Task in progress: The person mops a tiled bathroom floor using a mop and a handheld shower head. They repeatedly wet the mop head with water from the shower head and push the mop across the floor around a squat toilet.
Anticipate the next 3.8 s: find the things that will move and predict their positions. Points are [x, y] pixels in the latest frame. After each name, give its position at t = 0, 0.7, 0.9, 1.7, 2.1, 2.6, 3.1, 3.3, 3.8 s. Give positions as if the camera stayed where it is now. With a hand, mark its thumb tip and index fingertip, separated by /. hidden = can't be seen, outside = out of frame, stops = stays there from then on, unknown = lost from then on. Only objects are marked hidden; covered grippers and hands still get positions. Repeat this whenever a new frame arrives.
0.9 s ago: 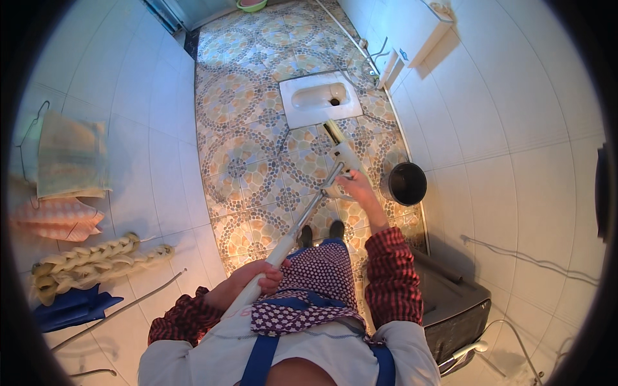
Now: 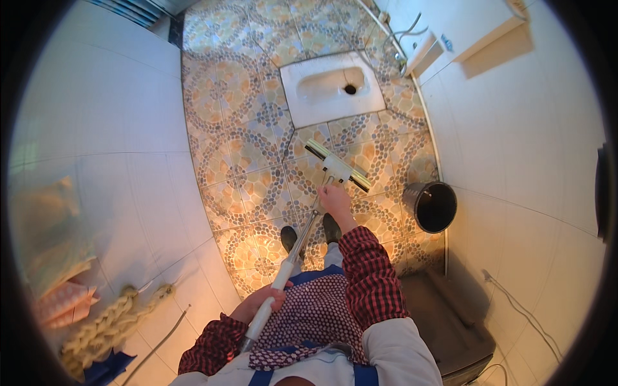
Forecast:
sponge mop with metal and white handle: [308, 228] [308, 235] [307, 234] [295, 226] [295, 231] [299, 237] [300, 232] [289, 227] [292, 205]
left hand: [281, 295]/[289, 290] [273, 317]/[270, 315] [274, 320]/[270, 319] [275, 295]/[278, 299] [267, 310]/[266, 315] [265, 320]/[263, 326] [261, 322]/[257, 329] [253, 322]/[247, 329] [246, 351]/[244, 353]
right hand: [318, 188]/[325, 195] [314, 198]/[318, 201] [313, 200]/[316, 206] [300, 212]/[303, 220] [301, 196]/[307, 204] [303, 204]/[306, 210] [304, 194]/[308, 201] [283, 185]/[286, 191] [241, 172]/[250, 179]

